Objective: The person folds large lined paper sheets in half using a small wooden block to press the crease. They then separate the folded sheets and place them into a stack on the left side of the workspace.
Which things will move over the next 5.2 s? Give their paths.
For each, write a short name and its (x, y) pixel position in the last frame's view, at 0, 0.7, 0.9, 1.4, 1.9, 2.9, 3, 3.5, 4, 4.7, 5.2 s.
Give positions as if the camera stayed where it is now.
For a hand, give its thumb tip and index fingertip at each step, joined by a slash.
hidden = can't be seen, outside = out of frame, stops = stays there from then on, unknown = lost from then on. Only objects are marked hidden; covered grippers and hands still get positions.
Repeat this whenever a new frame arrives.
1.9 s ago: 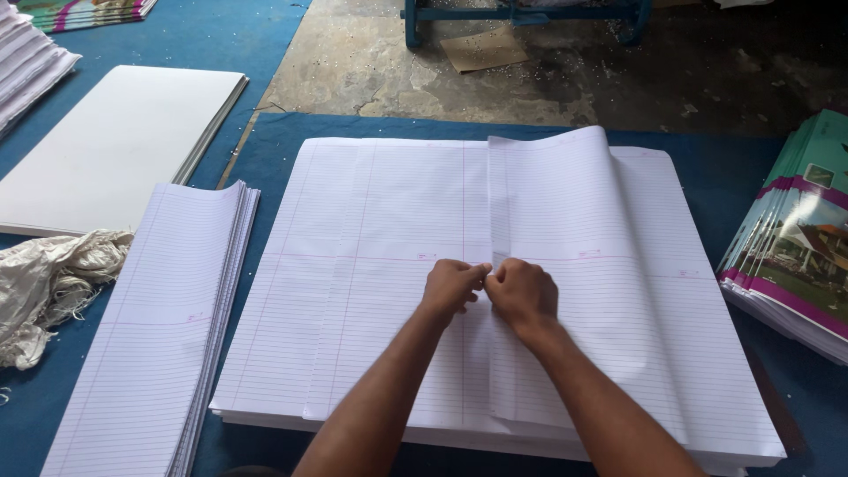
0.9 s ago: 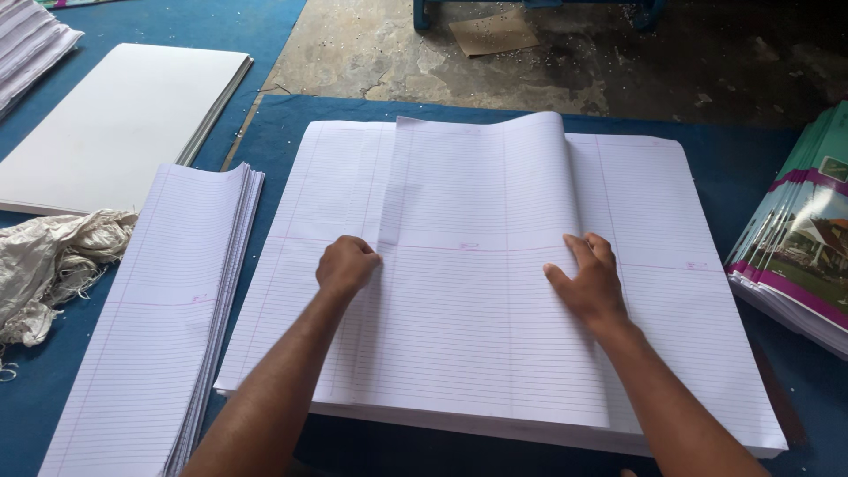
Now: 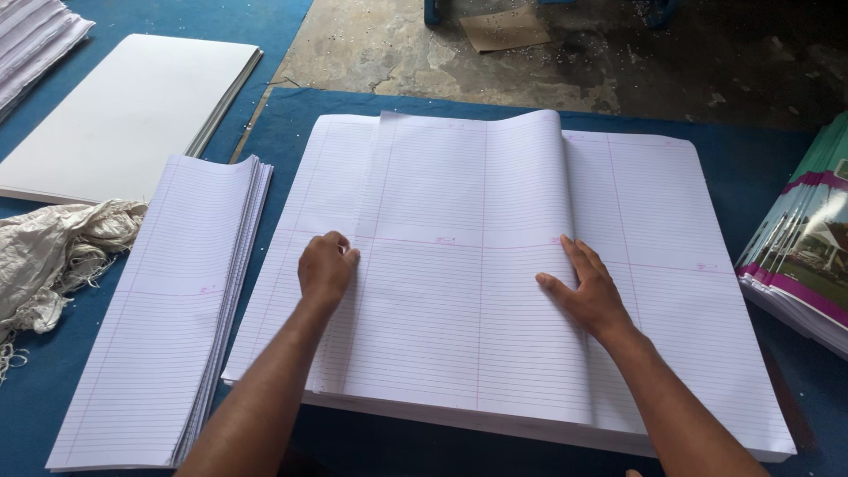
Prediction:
small dark wooden block: (788, 401) (788, 401) (788, 401) (788, 401) (788, 401) (792, 397) (794, 397) (761, 304) (606, 294) (616, 296) (593, 235)
left hand: (356, 251)/(345, 247) (354, 255)/(323, 232) (351, 254)/(323, 233) (351, 255)/(358, 246) (430, 287)/(391, 259) (417, 277)/(448, 244) (416, 276)/(448, 243) (452, 293)/(450, 243) (471, 310)/(450, 243) (471, 310)/(450, 243) (468, 305)/(451, 228)
right hand: (537, 278)/(565, 238) (555, 260)/(572, 231) (553, 263)/(569, 233) (543, 267)/(564, 234) (595, 270)/(603, 249) (782, 398)/(802, 385) (783, 395)/(797, 393) (753, 313)/(746, 303) (587, 299)/(569, 271) (594, 305)/(587, 278) (576, 244)/(573, 219)

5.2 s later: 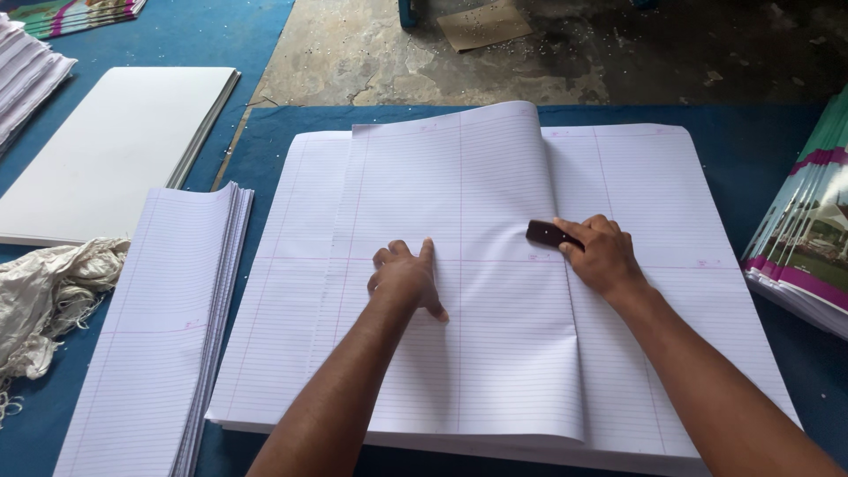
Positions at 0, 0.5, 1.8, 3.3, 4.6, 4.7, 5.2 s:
large lined paper sheet: (450, 272) (451, 266) (449, 253) (441, 278) (447, 278) (449, 275) (451, 271)
small dark wooden block: (570, 241) (560, 187) (553, 144) (596, 345) (618, 363) (641, 341) (687, 326)
left hand: (447, 322)/(427, 240) (447, 317)/(427, 236) (443, 314)/(426, 233) (439, 326)/(422, 270) (440, 324)/(420, 267) (440, 325)/(420, 268) (345, 294)/(326, 279)
right hand: (560, 248)/(555, 222) (554, 197)/(554, 172) (547, 151)/(556, 128) (581, 350)/(565, 325) (612, 362)/(597, 334) (630, 334)/(620, 306) (679, 312)/(693, 290)

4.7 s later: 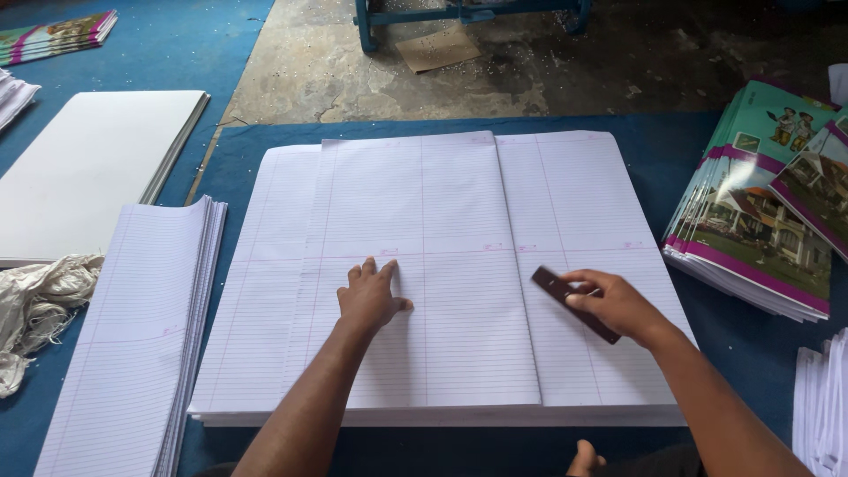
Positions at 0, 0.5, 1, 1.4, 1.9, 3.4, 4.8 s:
large lined paper sheet: (417, 265) (419, 264) (417, 265) (435, 268) (409, 273) (390, 271) (389, 272)
small dark wooden block: (575, 305) (613, 293) stops
left hand: (412, 308)/(392, 261) (326, 288)/(308, 276) (308, 297)/(297, 291) (331, 304)/(324, 296) (337, 304)/(334, 297) (342, 299)/(335, 295) (332, 285)/(338, 270)
right hand: (567, 302)/(559, 281) (607, 283)/(616, 264) (508, 277)/(530, 257) (520, 267)/(526, 265) (437, 273)/(452, 255) (386, 285)/(404, 254) (382, 298)/(401, 259)

